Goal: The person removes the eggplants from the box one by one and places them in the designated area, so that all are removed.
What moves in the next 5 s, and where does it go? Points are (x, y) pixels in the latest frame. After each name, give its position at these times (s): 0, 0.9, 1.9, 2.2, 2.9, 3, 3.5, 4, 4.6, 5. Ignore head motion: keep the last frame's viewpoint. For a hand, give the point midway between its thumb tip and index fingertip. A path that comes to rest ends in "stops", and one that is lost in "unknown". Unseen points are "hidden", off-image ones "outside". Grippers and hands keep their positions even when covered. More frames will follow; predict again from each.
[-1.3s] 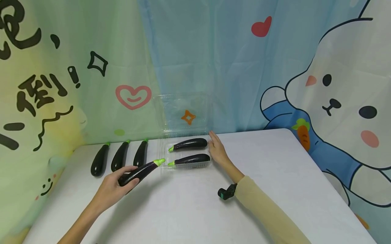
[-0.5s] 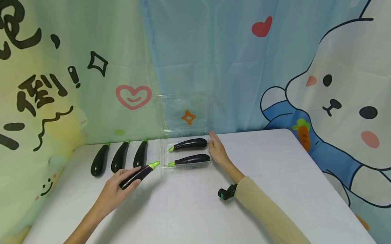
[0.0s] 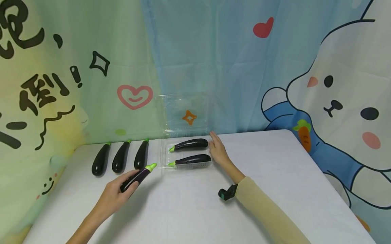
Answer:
dark purple eggplant: (136, 179) (128, 198) (135, 203) (135, 203) (138, 207) stops
left hand: (145, 175) (140, 182) (146, 187) (146, 186) (148, 179) (151, 177) (177, 169) (199, 154) (208, 154) (209, 156)

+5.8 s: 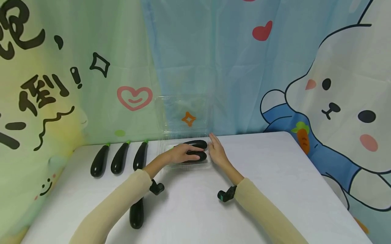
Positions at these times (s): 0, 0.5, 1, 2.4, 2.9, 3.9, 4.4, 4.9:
dark purple eggplant: (190, 157) (183, 143) (175, 160) (136, 192) (130, 191) (116, 194) (113, 195) (110, 196)
left hand: (206, 153) (199, 139) (191, 154) (161, 186) (155, 183) (139, 184) (137, 180) (136, 180)

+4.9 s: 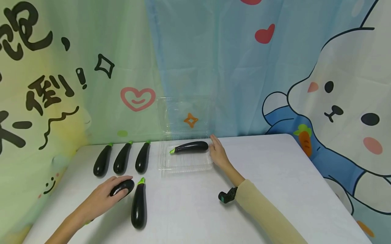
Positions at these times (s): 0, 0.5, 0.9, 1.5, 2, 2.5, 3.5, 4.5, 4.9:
dark purple eggplant: (112, 196) (111, 199) (107, 199) (105, 199) (107, 199) (106, 198) (106, 182) (106, 165) (110, 167)
left hand: (138, 180) (139, 184) (135, 179) (134, 179) (133, 180) (131, 177) (117, 166) (108, 169) (115, 166)

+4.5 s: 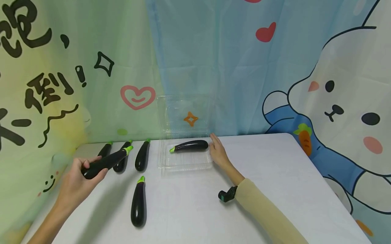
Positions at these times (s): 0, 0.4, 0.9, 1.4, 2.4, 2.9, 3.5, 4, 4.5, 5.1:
dark purple eggplant: (106, 163) (110, 166) (109, 166) (115, 178) (109, 178) (102, 187) (106, 198) (109, 201) (110, 202) (112, 202)
left hand: (108, 168) (114, 165) (114, 164) (119, 171) (119, 170) (116, 173) (120, 183) (121, 185) stops

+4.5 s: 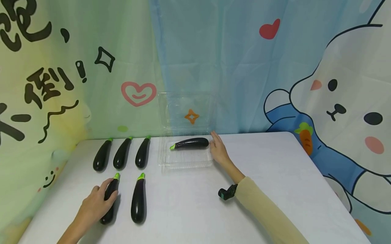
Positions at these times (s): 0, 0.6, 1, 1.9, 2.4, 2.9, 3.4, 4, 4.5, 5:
dark purple eggplant: (110, 199) (113, 199) (114, 199) (115, 200) (119, 198) stops
dark purple eggplant: (191, 143) (191, 143) (191, 143) (191, 143) (191, 143) (191, 143) (191, 143) (192, 142) (191, 143) (181, 134)
left hand: (122, 183) (122, 183) (124, 184) (125, 183) (125, 171) (151, 165) (187, 148) (211, 141) (210, 142) (201, 131)

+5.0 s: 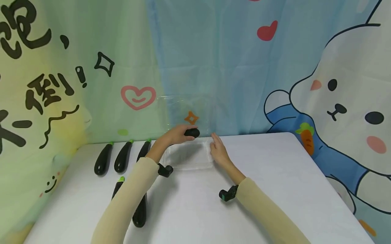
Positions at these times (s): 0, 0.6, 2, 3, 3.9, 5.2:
dark purple eggplant: (181, 136) (164, 158) (85, 187) (80, 178) (79, 180) (80, 193)
left hand: (201, 133) (187, 146) (94, 171) (79, 182) (85, 179) (92, 184)

